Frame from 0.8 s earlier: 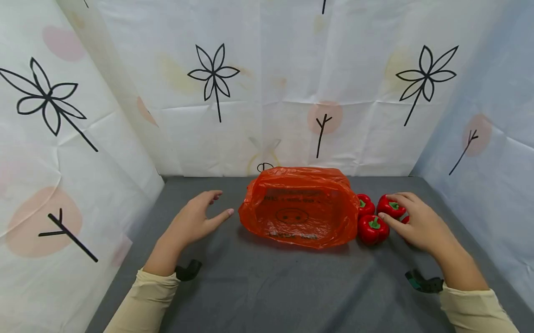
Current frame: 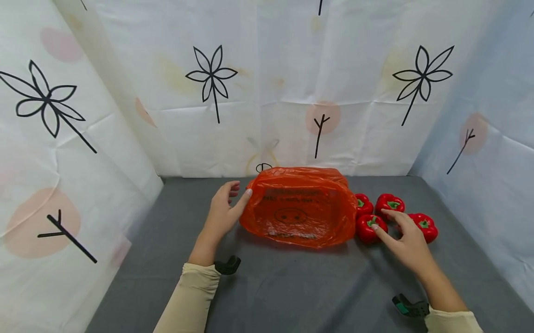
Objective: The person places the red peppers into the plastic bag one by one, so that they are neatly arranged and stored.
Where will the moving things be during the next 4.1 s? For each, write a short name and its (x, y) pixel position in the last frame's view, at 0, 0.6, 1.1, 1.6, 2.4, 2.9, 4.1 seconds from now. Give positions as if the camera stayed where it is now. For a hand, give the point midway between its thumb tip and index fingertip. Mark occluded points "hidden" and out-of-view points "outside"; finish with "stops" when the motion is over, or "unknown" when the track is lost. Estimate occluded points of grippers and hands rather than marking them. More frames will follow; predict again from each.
red bell pepper: (370, 228) (370, 228) (372, 227) (372, 226) (374, 208) (312, 212) (281, 200)
left hand: (244, 188) (253, 182) stops
right hand: (378, 220) (374, 222) (373, 224) (371, 225) (376, 207) (312, 211) (279, 199)

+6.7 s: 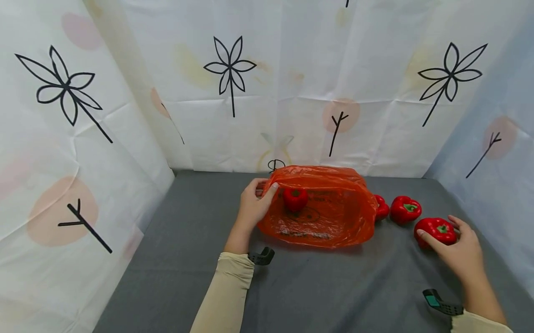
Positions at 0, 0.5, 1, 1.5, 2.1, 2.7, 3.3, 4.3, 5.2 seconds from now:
red bell pepper: (436, 233) (436, 233) (431, 217) (375, 210) (317, 213) (319, 206) (320, 206) (320, 199) (320, 199)
right hand: (439, 224) (440, 226) (430, 209) (370, 208) (311, 211) (317, 206) (321, 208) (324, 206) (399, 196)

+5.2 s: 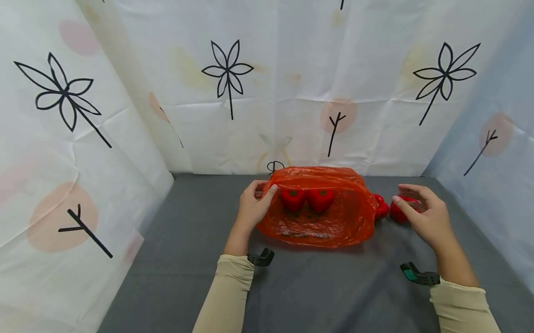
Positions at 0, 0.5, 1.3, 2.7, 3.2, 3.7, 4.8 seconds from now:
red bell pepper: (402, 210) (405, 207) (405, 207) (342, 204) (298, 218) (289, 221) (292, 223)
right hand: (398, 194) (407, 204) (408, 205) (342, 204) (296, 220) (288, 222) (323, 209)

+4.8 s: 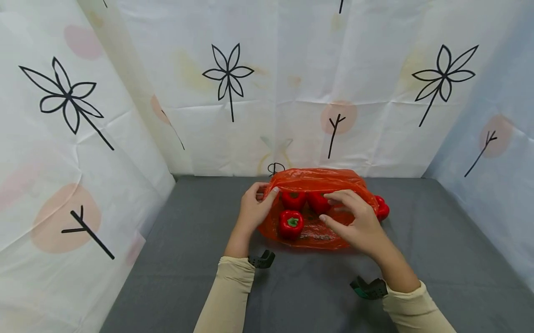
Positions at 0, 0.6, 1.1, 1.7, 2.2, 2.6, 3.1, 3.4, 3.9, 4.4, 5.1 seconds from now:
red bell pepper: (382, 208) (382, 208) (382, 208) (383, 205) (383, 204) (385, 203) (396, 193) (400, 184) (370, 190) (333, 209) (324, 221)
right hand: (323, 210) (390, 186) (385, 198) (377, 204) (376, 204) (381, 202) (396, 190) (403, 180) (370, 188) (328, 210) (319, 223)

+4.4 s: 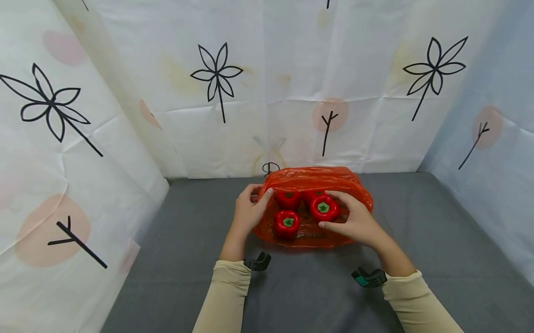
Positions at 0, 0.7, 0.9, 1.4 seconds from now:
red bell pepper: (325, 209) (317, 221) stops
right hand: (322, 209) (314, 222) stops

